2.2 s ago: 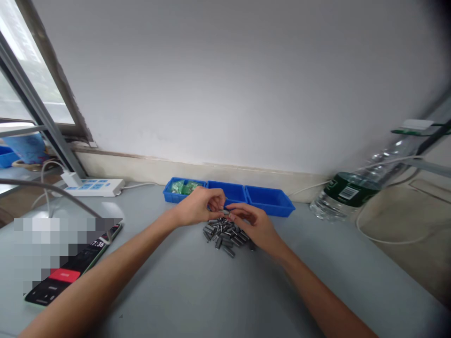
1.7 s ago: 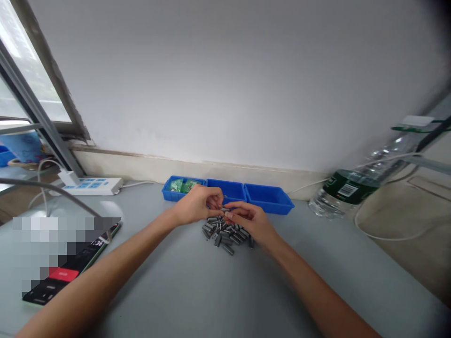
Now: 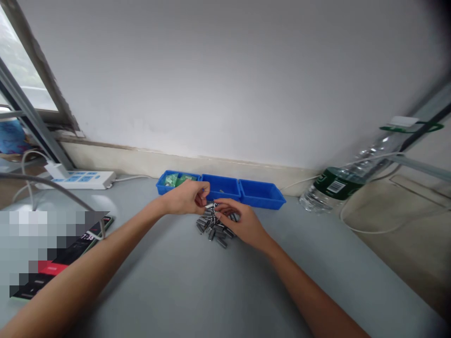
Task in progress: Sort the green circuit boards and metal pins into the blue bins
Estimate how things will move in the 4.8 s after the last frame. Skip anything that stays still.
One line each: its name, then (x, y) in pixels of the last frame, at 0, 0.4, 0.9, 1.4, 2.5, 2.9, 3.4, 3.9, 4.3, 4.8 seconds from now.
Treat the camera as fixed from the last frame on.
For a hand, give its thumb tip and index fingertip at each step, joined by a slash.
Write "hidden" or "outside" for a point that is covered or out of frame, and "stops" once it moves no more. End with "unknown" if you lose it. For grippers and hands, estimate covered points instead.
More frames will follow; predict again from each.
metal pin: (210, 206) (220, 206) hidden hidden hidden hidden hidden hidden hidden hidden
metal pin: hidden hidden hidden hidden (200, 226) (210, 205) (218, 206) hidden hidden hidden
left hand: (201, 211)/(202, 200) (204, 215)/(205, 206) (193, 221)/(200, 222) (196, 215)/(196, 217) (193, 230)/(191, 230) (210, 209)/(206, 207) (216, 207)/(211, 203) (201, 217)/(203, 215) (198, 218)/(197, 218) (205, 212)/(200, 212)
right hand: (217, 212)/(213, 202) (220, 208)/(215, 198) (227, 208)/(223, 191) (222, 211)/(216, 200) (231, 205)/(228, 191) (228, 207)/(223, 196) (220, 209)/(216, 203) (230, 205)/(225, 192) (233, 207)/(227, 192) (224, 213)/(218, 203)

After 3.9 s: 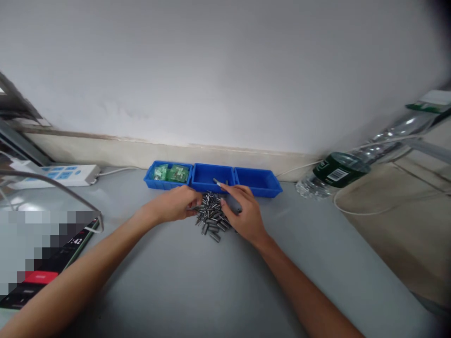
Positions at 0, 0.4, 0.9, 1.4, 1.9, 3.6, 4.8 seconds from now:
metal pin: hidden hidden (201, 205) (211, 204) hidden hidden hidden
right hand: (224, 199)/(219, 185) (227, 200)/(222, 184) (217, 209)/(211, 199) (214, 207)/(211, 200) (227, 200)/(224, 183) (225, 201)/(221, 181) (212, 216)/(208, 205)

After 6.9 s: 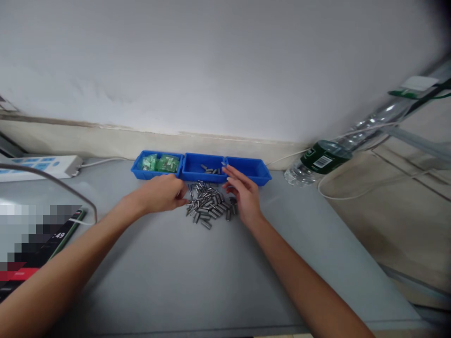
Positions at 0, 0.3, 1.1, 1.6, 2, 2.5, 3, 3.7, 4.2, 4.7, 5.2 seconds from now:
metal pin: hidden hidden hidden hidden hidden hidden hidden (203, 175) (211, 170) hidden hidden
left hand: (185, 201)/(177, 203) (172, 252)/(161, 251) (214, 165)/(220, 163) (226, 166)/(223, 168) (206, 170)/(206, 175) (189, 188)/(191, 190) (188, 189)/(194, 185) (196, 178)/(194, 177) unknown
right hand: (227, 178)/(226, 166) (235, 176)/(237, 161) (184, 204)/(182, 189) (185, 199)/(185, 181) (193, 176)/(193, 174) (206, 176)/(204, 174) (212, 178)/(207, 172) (204, 176)/(203, 173) (216, 172)/(209, 170) stops

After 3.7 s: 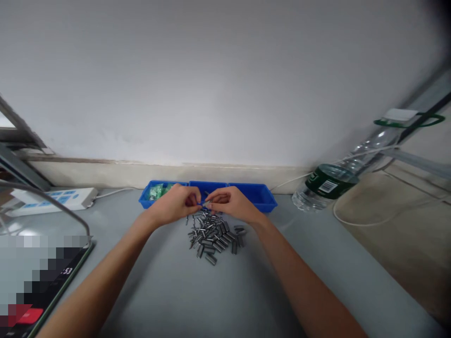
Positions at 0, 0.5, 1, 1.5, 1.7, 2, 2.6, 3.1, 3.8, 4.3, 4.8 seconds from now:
metal pin: (206, 205) (214, 198) hidden hidden hidden hidden hidden hidden hidden hidden hidden
metal pin: hidden hidden hidden hidden hidden hidden (213, 203) (223, 195) hidden hidden hidden
right hand: (206, 206)/(206, 203) (220, 200)/(213, 198) (220, 202)/(214, 198) (218, 204)/(212, 199) (216, 205)/(210, 200) (218, 203)/(212, 198) (216, 211)/(211, 201) (222, 198)/(217, 196) (223, 217)/(216, 218) (225, 215)/(219, 215) (219, 220)/(213, 219)

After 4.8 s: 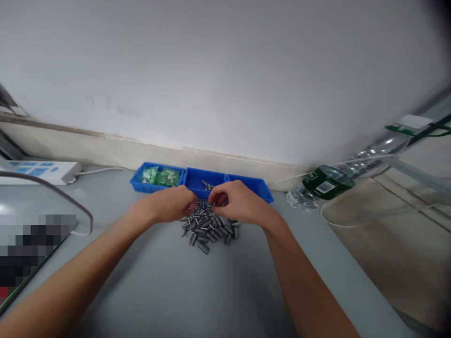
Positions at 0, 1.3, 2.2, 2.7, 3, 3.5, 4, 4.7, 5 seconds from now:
metal pin: hidden hidden hidden hidden hidden (218, 201) (209, 186) hidden hidden
left hand: (188, 210)/(188, 217) (195, 216)/(196, 213) (218, 199)/(212, 195) (204, 186)/(208, 183) (208, 189)/(211, 191) (216, 197)/(214, 196) (208, 188)/(209, 186) (217, 197)/(218, 198) (217, 198)/(219, 197)
right hand: (216, 209)/(209, 208) (234, 221)/(234, 212) (218, 204)/(218, 195) (244, 226)/(233, 217) (239, 228)/(230, 218) (223, 206)/(221, 201) (230, 218)/(230, 208) (242, 228)/(232, 220) (229, 212)/(222, 210)

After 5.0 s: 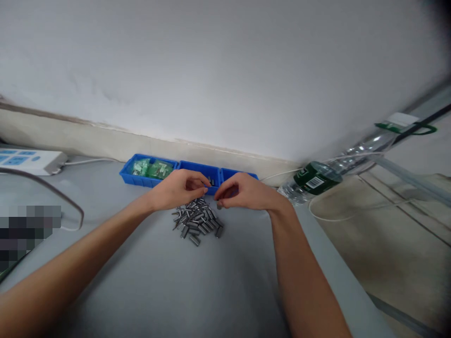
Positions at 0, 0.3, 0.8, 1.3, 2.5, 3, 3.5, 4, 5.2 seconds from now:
metal pin: (219, 206) (211, 191) (200, 178) hidden hidden hidden hidden hidden hidden
left hand: (209, 191)/(211, 190) (212, 193)/(212, 189) (198, 181)/(204, 175) (205, 187)/(207, 189) (195, 178)/(199, 173) (202, 181)/(206, 182) (204, 185)/(207, 186) (205, 187)/(207, 189) (197, 178)/(202, 177)
right hand: (221, 205)/(214, 203) (214, 196)/(215, 192) (222, 225)/(219, 214) (224, 226)/(216, 214) (220, 215)/(214, 206) (222, 220)/(216, 212) (219, 217)/(213, 208) (222, 213)/(215, 209) (213, 216)/(210, 208)

